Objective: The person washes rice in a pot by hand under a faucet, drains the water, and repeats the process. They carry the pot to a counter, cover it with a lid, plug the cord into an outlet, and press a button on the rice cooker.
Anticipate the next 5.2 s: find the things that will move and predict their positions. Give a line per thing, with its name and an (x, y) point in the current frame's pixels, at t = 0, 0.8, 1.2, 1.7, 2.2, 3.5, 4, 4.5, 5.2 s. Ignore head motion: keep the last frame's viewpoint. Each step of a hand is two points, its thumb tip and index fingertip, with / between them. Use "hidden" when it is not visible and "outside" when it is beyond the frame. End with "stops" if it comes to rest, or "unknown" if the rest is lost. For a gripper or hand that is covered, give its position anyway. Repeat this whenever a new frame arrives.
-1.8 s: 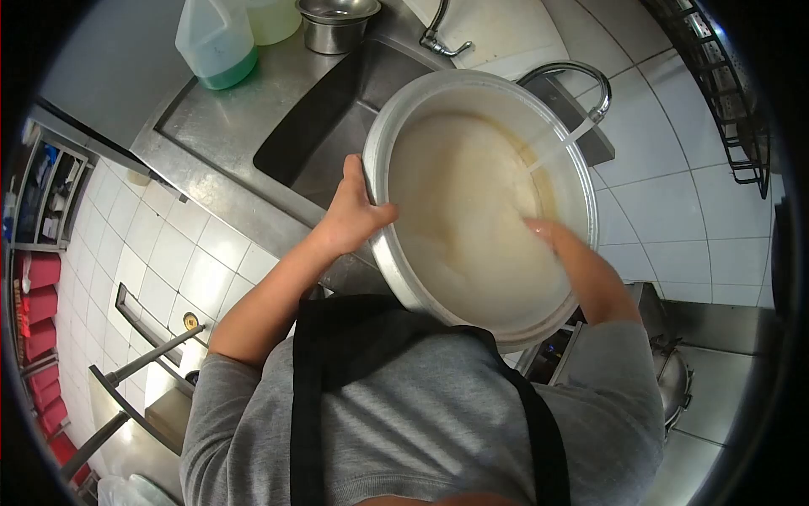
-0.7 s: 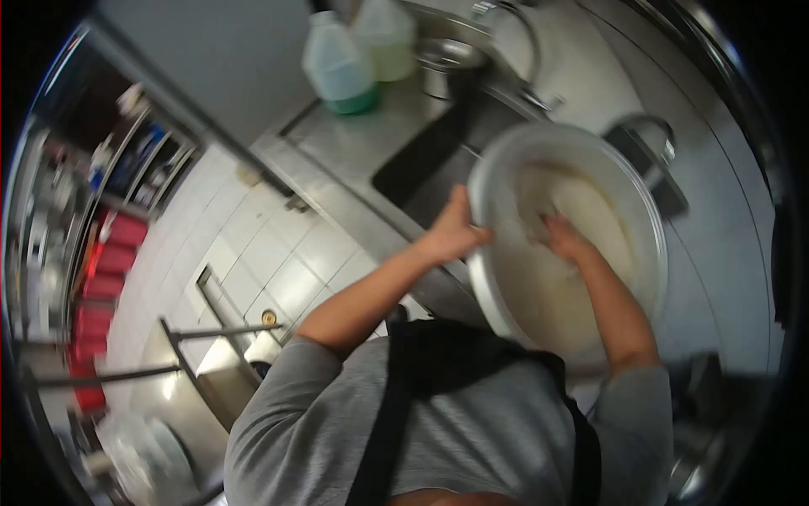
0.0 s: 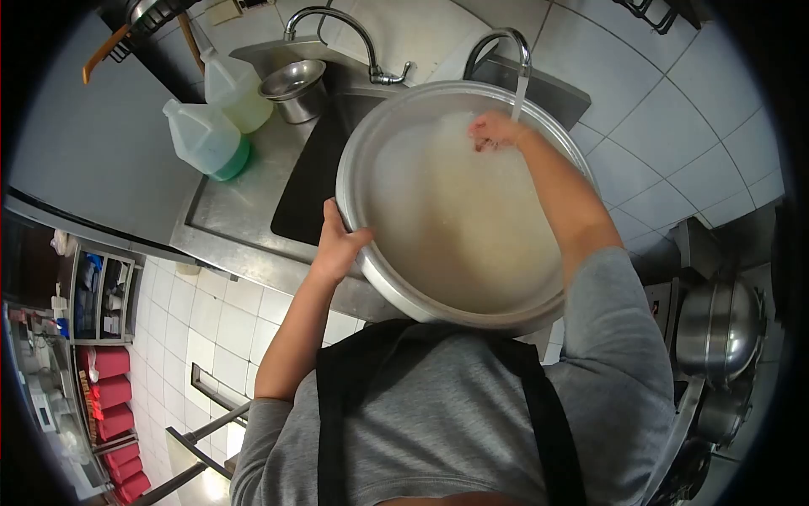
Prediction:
large metal pot of rice: (465, 207) (475, 201) (421, 207) (296, 243) (272, 248) (273, 244) (275, 243) stops
left hand: (372, 228)/(353, 202) (359, 208)/(357, 198) (275, 201)/(280, 182) (138, 246)/(146, 224) (123, 252)/(128, 234) (126, 234)/(126, 212) (127, 228)/(128, 205) (129, 221)/(133, 198) (129, 214)/(130, 193)
right hand: (475, 144)/(472, 138) (573, 142)/(568, 149) (543, 146)/(533, 157) (416, 153)/(405, 166) (393, 158)/(384, 169) (395, 168)/(387, 170) (395, 168)/(388, 172) stops

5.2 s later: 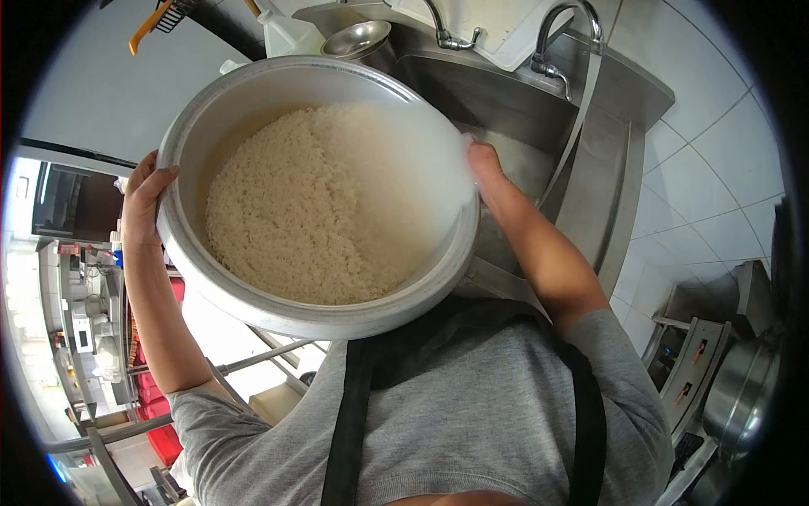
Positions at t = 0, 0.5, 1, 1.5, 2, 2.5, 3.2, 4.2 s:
left hand: (170, 168)/(176, 149) (172, 163)/(178, 146) (173, 159)/(178, 143) (174, 159)/(180, 141) (175, 156)/(181, 138) (175, 151)/(183, 134) stops

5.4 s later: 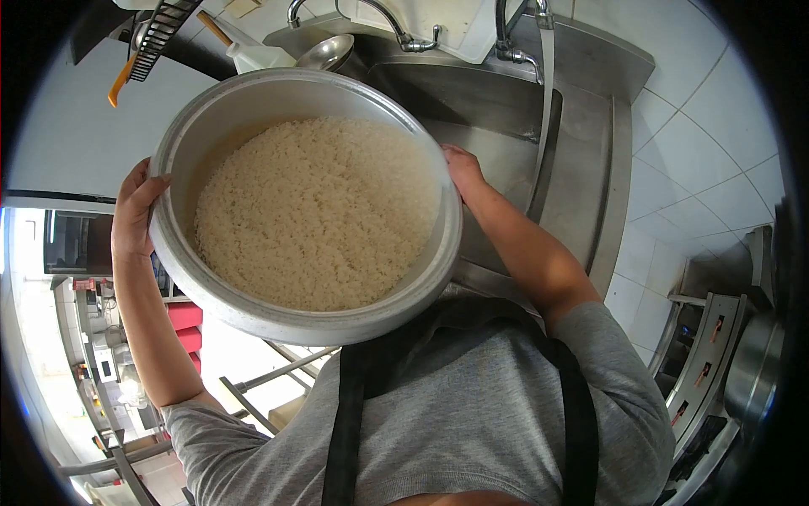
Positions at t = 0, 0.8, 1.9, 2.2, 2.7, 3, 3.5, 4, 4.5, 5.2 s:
large metal pot of rice: (306, 206) (367, 203) (482, 206) (482, 205) (465, 204) (457, 204) (456, 199) (452, 195) (443, 203) (450, 198)
left hand: (163, 175)/(171, 157) (224, 190)/(233, 174) (382, 202)/(369, 177) (384, 200)/(370, 181) (382, 201)/(370, 179) (382, 209)/(368, 171) stops
right hand: (443, 149)/(434, 146) (548, 122)/(533, 126) (620, 103)/(630, 86) (552, 84)/(545, 85) (634, 164)/(634, 159) (582, 175)/(615, 142) (444, 177)/(475, 139) (582, 193)/(594, 167) (486, 168)/(525, 149) (534, 244)/(506, 217)

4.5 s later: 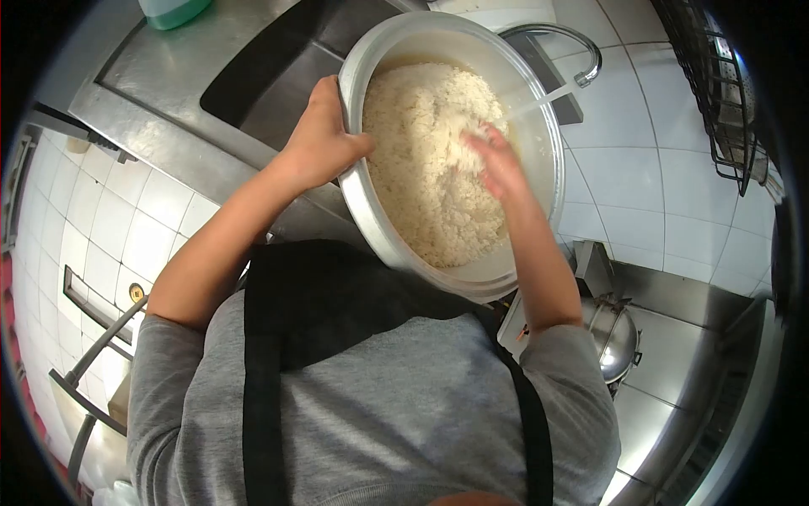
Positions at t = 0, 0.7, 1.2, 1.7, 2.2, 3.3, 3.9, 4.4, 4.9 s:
right hand: (459, 134)/(477, 130) (456, 209)/(439, 179) (493, 92)/(493, 93) (496, 103)/(494, 101) (429, 205)/(437, 186) (476, 164)/(472, 149) (398, 219)/(375, 192) (512, 85)/(501, 90) (407, 92)/(404, 83)

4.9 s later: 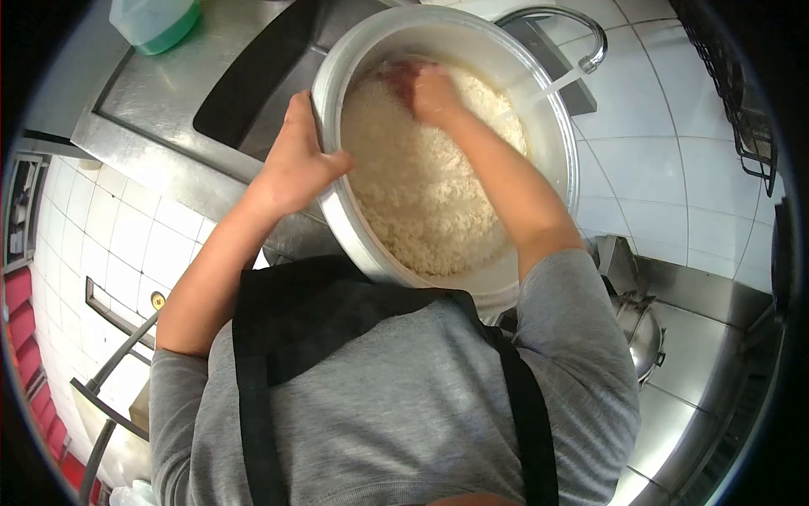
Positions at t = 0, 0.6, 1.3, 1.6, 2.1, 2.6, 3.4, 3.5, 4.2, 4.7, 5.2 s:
right hand: (402, 92)/(398, 83) (482, 209)/(472, 202) (449, 61)/(442, 54) (501, 132)/(511, 112) (357, 178)/(346, 141) (487, 218)/(481, 171) (432, 107)/(452, 79) (478, 142)/(498, 118) (458, 264)/(461, 265) (429, 58)/(403, 60) (492, 89)/(482, 81)

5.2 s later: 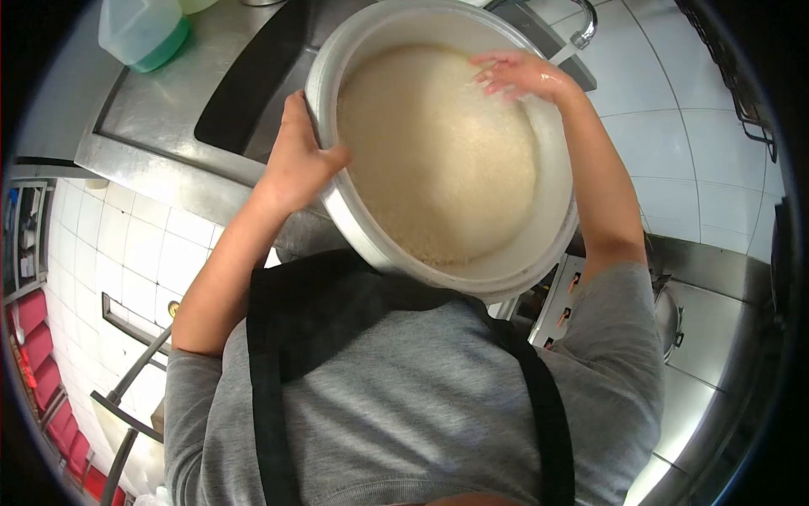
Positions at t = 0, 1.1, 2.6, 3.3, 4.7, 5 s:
left hand: (342, 147)/(319, 99) (329, 101)/(329, 103) (343, 99)/(332, 100) (344, 103)/(329, 100) (338, 128)/(313, 89) (332, 125)/(305, 90)
right hand: (484, 72)/(475, 65) (416, 262)/(403, 244) (455, 166)/(453, 128) (354, 162)/(364, 119) (452, 101)/(442, 127) (424, 126)/(429, 136)

